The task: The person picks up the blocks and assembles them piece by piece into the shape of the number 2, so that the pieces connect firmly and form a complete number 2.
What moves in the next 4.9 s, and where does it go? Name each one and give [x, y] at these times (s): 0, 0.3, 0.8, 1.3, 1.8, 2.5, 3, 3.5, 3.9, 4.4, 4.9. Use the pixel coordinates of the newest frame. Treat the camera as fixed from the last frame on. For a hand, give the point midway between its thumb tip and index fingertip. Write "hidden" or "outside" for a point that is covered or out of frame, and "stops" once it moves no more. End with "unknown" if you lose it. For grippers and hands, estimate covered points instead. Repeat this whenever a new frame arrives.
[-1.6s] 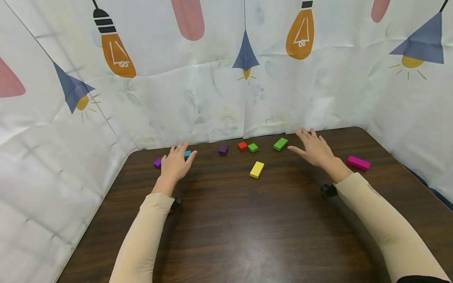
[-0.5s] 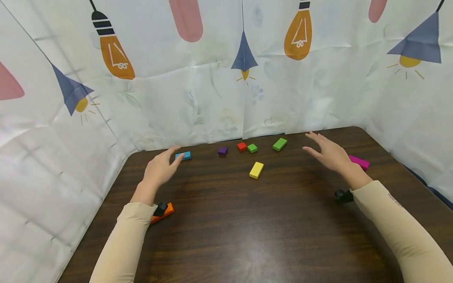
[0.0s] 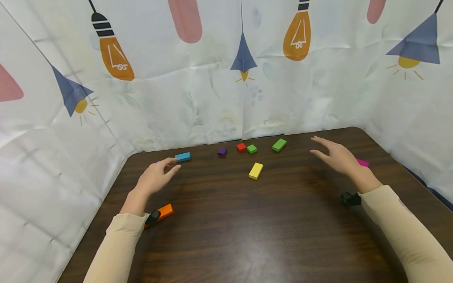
long orange block: [160, 215] [160, 215] [160, 215] [160, 215] [160, 215] [157, 216] [157, 216] [158, 215] [161, 213] [170, 210] [177, 208]
magenta block: [362, 163] [362, 163] [362, 163] [362, 163] [362, 163] [356, 162] [357, 162] [357, 162] [355, 162] [347, 162] [341, 166]
left hand: [171, 163] [168, 170] [164, 182] [159, 197] [156, 208] [155, 218] [153, 218] [154, 218] [159, 215] [168, 211] [175, 210]
right hand: [307, 145] [312, 147] [320, 149] [331, 149] [344, 154] [350, 160] [352, 161] [352, 160] [349, 160] [341, 161] [332, 164]

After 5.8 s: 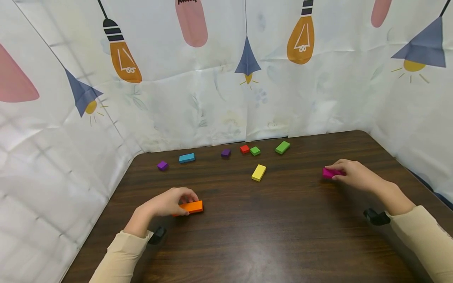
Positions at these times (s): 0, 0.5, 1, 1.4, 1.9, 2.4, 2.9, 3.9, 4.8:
long orange block: [187, 208] [192, 209] [195, 211] [199, 212] [204, 214] [209, 218] [215, 221] [228, 227] [237, 227]
magenta block: [333, 174] [326, 178] [317, 185] [311, 190] [305, 198] [301, 204] [298, 210] [289, 218] [282, 221]
left hand: [185, 211] [190, 212] [193, 214] [197, 215] [202, 218] [207, 221] [213, 225] [226, 229] [236, 229]
right hand: [326, 174] [317, 180] [308, 187] [302, 192] [296, 200] [293, 205] [290, 213] [280, 222] [272, 225]

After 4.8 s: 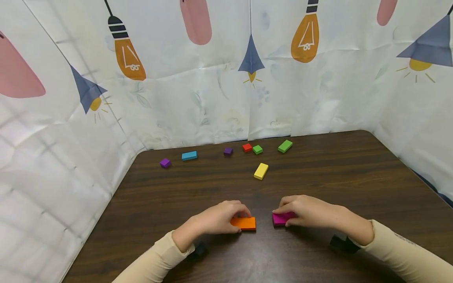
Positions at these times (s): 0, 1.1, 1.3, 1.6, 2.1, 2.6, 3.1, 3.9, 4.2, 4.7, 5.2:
magenta block: [284, 219] [278, 221] stops
left hand: [238, 227] [245, 228] [246, 229] [246, 229] [236, 231] [231, 230] [231, 230] [231, 231] [231, 230] [232, 229] [234, 204]

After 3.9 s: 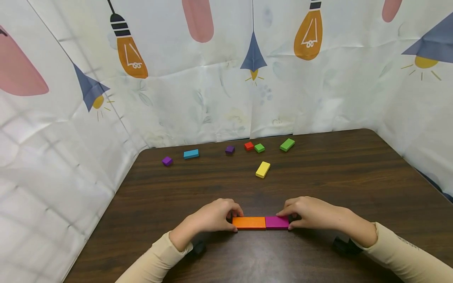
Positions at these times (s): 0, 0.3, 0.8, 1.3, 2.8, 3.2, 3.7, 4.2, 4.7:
left hand: [233, 229] [233, 228] [233, 227] [236, 202] [252, 169] stops

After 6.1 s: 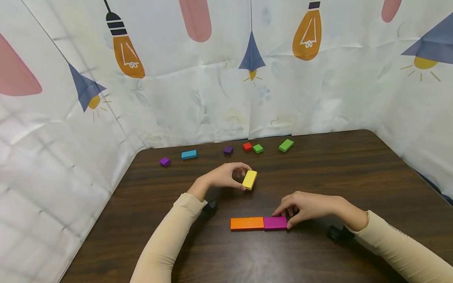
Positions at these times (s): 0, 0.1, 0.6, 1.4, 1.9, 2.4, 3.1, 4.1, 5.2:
yellow block: [250, 179] [249, 181] [247, 186] [241, 193] [239, 201] [239, 203] [239, 204] stops
left hand: [242, 181] [241, 182] [238, 187] [233, 196] [231, 203] [230, 205] stops

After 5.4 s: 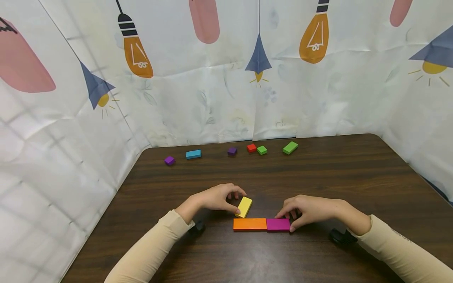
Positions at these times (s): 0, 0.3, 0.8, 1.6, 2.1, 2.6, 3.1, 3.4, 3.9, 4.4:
left hand: [236, 207] [236, 207] [236, 206] [228, 215] [230, 221] stops
right hand: [277, 228] [277, 228] [277, 227] [281, 181] [282, 158] [284, 149] [287, 146] stops

